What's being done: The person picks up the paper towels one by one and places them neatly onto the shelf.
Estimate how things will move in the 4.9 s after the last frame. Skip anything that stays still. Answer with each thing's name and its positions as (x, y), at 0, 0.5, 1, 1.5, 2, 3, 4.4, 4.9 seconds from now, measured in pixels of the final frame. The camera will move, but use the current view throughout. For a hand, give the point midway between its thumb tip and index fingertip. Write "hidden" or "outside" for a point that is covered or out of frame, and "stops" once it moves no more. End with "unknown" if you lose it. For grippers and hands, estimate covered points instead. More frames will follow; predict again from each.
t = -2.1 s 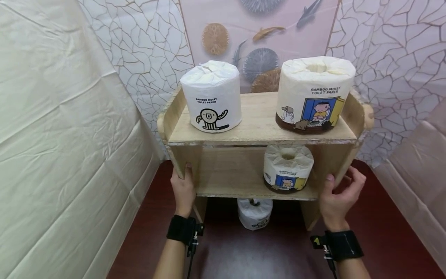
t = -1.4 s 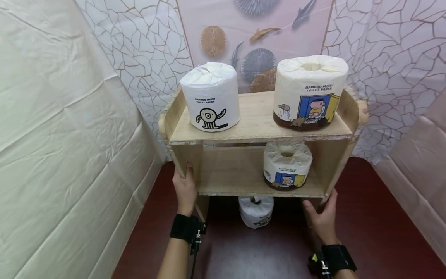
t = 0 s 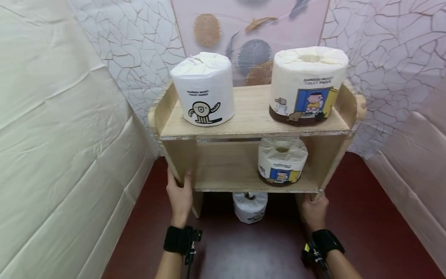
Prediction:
white wrapped toilet paper roll with black cartoon: (250, 206) (250, 206) (250, 206) (250, 206) (250, 206) (251, 207) (239, 215) (238, 224)
left hand: (187, 163) (188, 176) (202, 195) (235, 201) (246, 200) (251, 204) (239, 219) (233, 230)

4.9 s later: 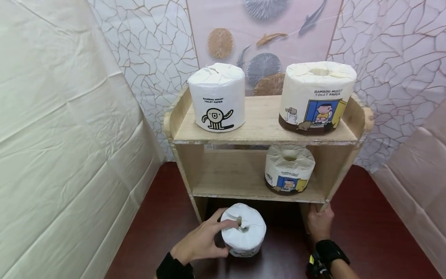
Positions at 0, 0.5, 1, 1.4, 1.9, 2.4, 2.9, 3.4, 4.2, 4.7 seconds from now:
white wrapped toilet paper roll with black cartoon: (244, 230) (237, 227) (233, 217) (229, 204) (224, 189) (225, 179) (227, 173) (229, 171) stops
left hand: (239, 237) (230, 234) (226, 223) (224, 212) (223, 196) (227, 186) (232, 178) (236, 172) (224, 163) (225, 163)

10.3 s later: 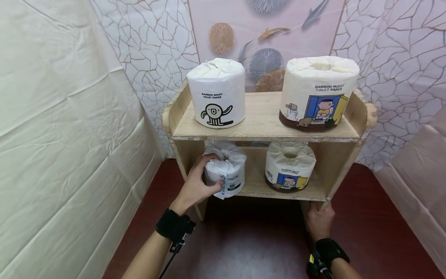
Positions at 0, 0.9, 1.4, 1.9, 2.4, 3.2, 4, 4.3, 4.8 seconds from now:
white wrapped toilet paper roll with black cartoon: (226, 170) (223, 170) (220, 172) (219, 169) stops

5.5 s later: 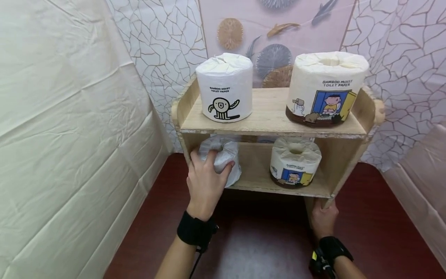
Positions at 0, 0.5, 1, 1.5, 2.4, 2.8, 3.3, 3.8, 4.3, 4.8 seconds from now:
left hand: (231, 157) (230, 158) (228, 160) (222, 165) (214, 158) (215, 156) (216, 159) (224, 163) (231, 155) (234, 152)

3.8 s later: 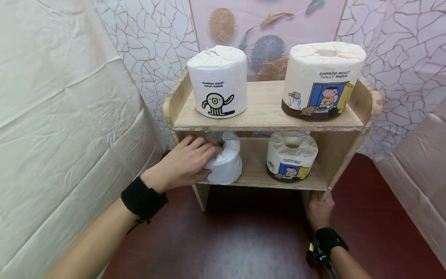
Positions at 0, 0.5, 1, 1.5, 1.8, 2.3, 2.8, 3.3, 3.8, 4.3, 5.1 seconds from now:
left hand: (220, 160) (227, 152) (230, 148) (236, 154) (236, 156) (239, 156) (235, 159) (233, 157) (236, 152) (236, 152) (232, 163)

